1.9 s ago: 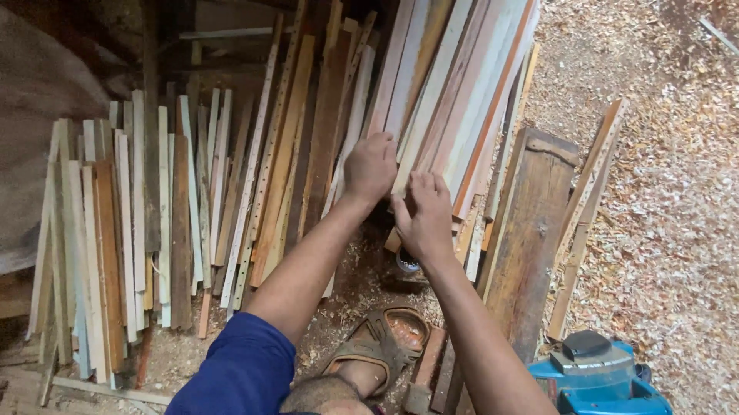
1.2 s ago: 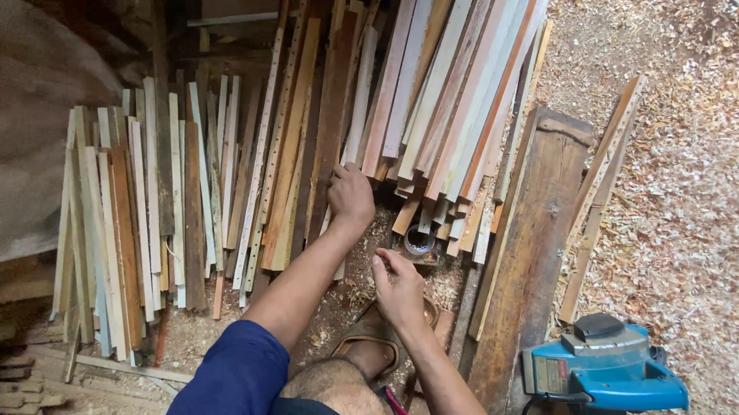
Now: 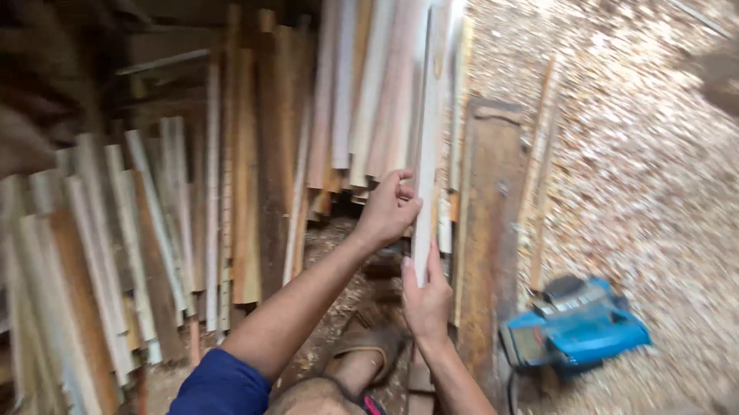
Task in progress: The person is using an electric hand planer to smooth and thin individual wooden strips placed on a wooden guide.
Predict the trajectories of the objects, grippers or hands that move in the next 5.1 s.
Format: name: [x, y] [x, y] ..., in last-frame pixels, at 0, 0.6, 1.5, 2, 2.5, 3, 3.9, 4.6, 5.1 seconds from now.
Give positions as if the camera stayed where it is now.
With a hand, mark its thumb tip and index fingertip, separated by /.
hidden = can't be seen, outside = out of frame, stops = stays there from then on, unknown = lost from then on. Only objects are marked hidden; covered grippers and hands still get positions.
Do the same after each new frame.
blue electric hand planer: [575, 330] [575, 330] [574, 329] [518, 347] [518, 369] [537, 188] [596, 256] [614, 382] [550, 342]
pale cream wooden strip: [428, 144] [500, 220] [510, 218] [510, 217] [516, 221] [533, 195] [515, 203] [583, 278] [545, 210]
left hand: [414, 203]/[410, 177] [503, 280]/[502, 246] [517, 198]/[513, 170] [512, 192]/[515, 174] [520, 190]/[523, 173] [493, 127]/[486, 119] [510, 194]/[498, 173] [558, 276]/[559, 268] [521, 183]/[541, 166]
right hand: [408, 266]/[430, 240] [467, 314]/[481, 301] [628, 327]/[586, 325] [551, 362]/[525, 361] [553, 401]/[530, 405] [568, 168]/[543, 190] [640, 234]/[606, 245] [670, 361]/[629, 362] [573, 359]/[546, 366]

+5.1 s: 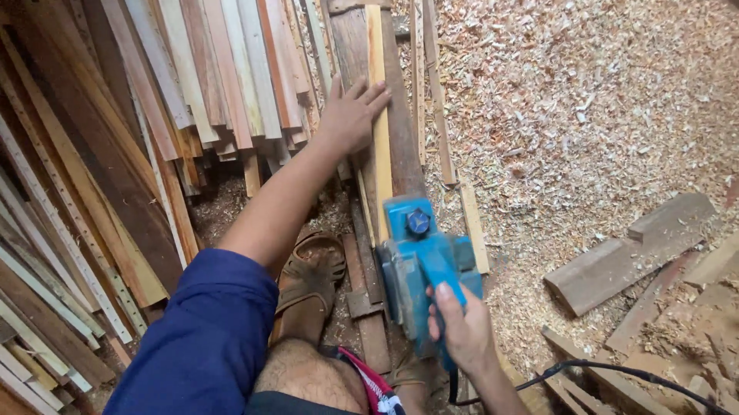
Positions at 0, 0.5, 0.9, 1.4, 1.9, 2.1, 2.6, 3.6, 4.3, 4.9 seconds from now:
blue electric hand planer: [427, 277] [410, 219] [400, 190] [400, 272] [376, 75] [364, 12] [447, 179] [463, 233] stops
pale cream wooden strip: [381, 144] [381, 115] [381, 115] [385, 135] [376, 158] [376, 158] [362, 137] [188, 104] [179, 64] [179, 64]
dark brown wooden strip: hidden hidden hidden hidden hidden hidden hidden outside [12, 135] [237, 129]
left hand: [374, 115]/[391, 89] [344, 102]/[376, 67] [352, 105]/[377, 77] [362, 113]/[391, 91] [294, 67]/[309, 19] [300, 96]/[313, 63] [339, 136]/[341, 137] [199, 149]/[187, 138] [92, 168]/[52, 169] [292, 156]/[271, 149]
right hand: [443, 290]/[427, 301] [429, 210]/[409, 226] [422, 166]/[402, 188] [419, 291]/[404, 303] [391, 28]/[377, 67] outside [478, 52]/[448, 78] [196, 218]/[195, 180] [149, 141]/[146, 117] [359, 189]/[365, 169]

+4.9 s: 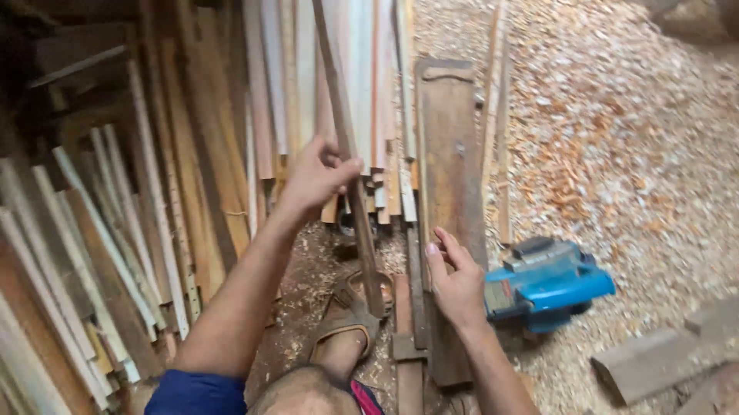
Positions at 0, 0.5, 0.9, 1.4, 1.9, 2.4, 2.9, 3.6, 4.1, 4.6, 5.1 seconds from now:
blue electric hand planer: [545, 286] [555, 274] [545, 275] [477, 346] [476, 318] [472, 286] [468, 152] [474, 239] [464, 75] [515, 194] [543, 307]
dark brown wooden strip: [349, 161] [476, 188] [474, 185] [466, 187] [466, 187] [469, 182] [474, 159] [474, 159] [474, 159] [457, 179] [511, 173]
left hand: [376, 188]/[356, 179] [469, 189]/[457, 184] [475, 179]/[465, 148] [466, 164]/[463, 138] [459, 161]/[463, 143] [458, 151]/[461, 139] [410, 105]/[414, 78] [422, 123]/[448, 88] [398, 113]/[408, 87] [470, 174]/[439, 152] [519, 168]/[510, 137]
right hand: [443, 226]/[450, 208] [613, 272]/[593, 278] [616, 249]/[573, 258] [499, 382]/[488, 390] [497, 345]/[476, 349] [494, 298]/[478, 317] [495, 115]/[471, 145] [499, 231]/[481, 254] [492, 21]/[471, 60] [569, 155]/[533, 178] [592, 285]/[560, 291]

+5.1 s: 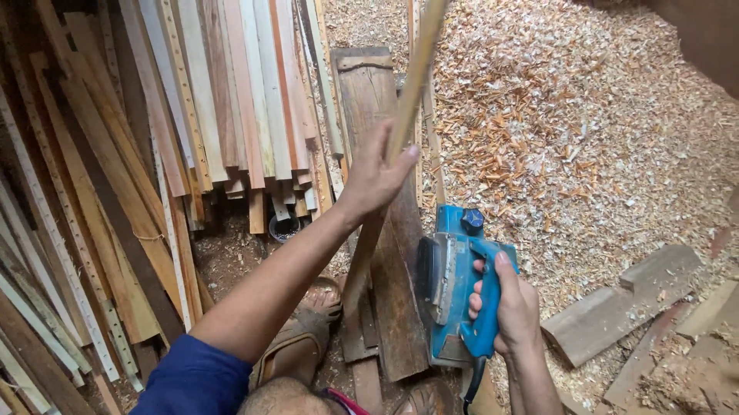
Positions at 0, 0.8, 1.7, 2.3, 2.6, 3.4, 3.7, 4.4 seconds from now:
blue electric hand planer: [464, 286] [437, 309] [429, 324] [396, 162] [378, 83] [447, 178] [475, 242] [482, 249]
dark brown wooden strip: [395, 156] [382, 163] [385, 162] [378, 159] [378, 159] [373, 172] [369, 185] [194, 121]
left hand: [416, 150]/[408, 120] [362, 139]/[385, 111] [362, 143]/[385, 116] [325, 113]/[339, 75] [319, 124]/[329, 88] [370, 178]/[357, 187] [381, 201]/[367, 203] [266, 171]/[249, 164]
right hand: [502, 258]/[478, 267] [458, 328]/[443, 336] [450, 348]/[436, 351] [415, 132]/[403, 163] [391, 29]/[381, 64] [508, 126]/[475, 148] [544, 221]/[512, 227] [247, 216]/[255, 177]

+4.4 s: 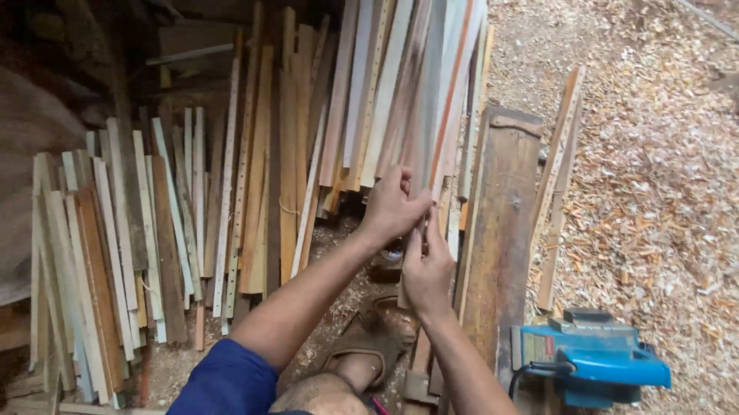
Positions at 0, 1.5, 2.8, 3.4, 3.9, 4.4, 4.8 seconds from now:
blue electric hand planer: [591, 357] [591, 357] [591, 357] [583, 361] [504, 382] [506, 380] [528, 266]
dark brown wooden strip: [423, 144] hidden [394, 111] stops
tan wooden strip: [289, 173] [416, 150] [512, 233] [510, 234] [507, 233] [511, 228] [515, 228]
left hand: [431, 196]/[414, 184] [403, 145]/[404, 126] [531, 232]/[529, 197] [532, 211]/[533, 188] [526, 206]/[532, 188] [531, 205]/[535, 189] [524, 167]/[529, 151]
right hand: [409, 231]/[428, 200] [382, 265]/[418, 237] [694, 373]/[664, 371] [648, 375]/[604, 357] outside outside/[518, 412] [575, 254]/[545, 273]

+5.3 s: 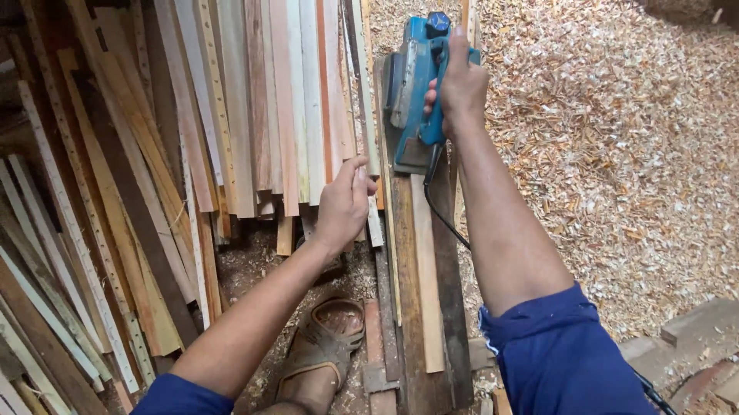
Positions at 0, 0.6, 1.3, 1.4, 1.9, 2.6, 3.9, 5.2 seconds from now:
blue electric hand planer: [425, 95] [504, 311] [468, 381] [469, 411] [456, 342] [446, 287] [520, 302] [472, 353]
tan wooden strip: [420, 213] [421, 226] [418, 223] [424, 218] [421, 221] [419, 204] [414, 235] [216, 86]
left hand: [363, 177]/[369, 157] [423, 208]/[396, 181] [420, 202]/[419, 172] [421, 190]/[421, 161] [417, 187]/[421, 164] [391, 149]/[390, 132] [424, 240]/[401, 241] [178, 209]/[185, 190]
right hand: [459, 29]/[439, 71] [549, 292]/[517, 298] [501, 413]/outside outside [486, 356]/[467, 369] [476, 290]/[459, 309] [607, 296]/[565, 293] [247, 173]/[253, 145]

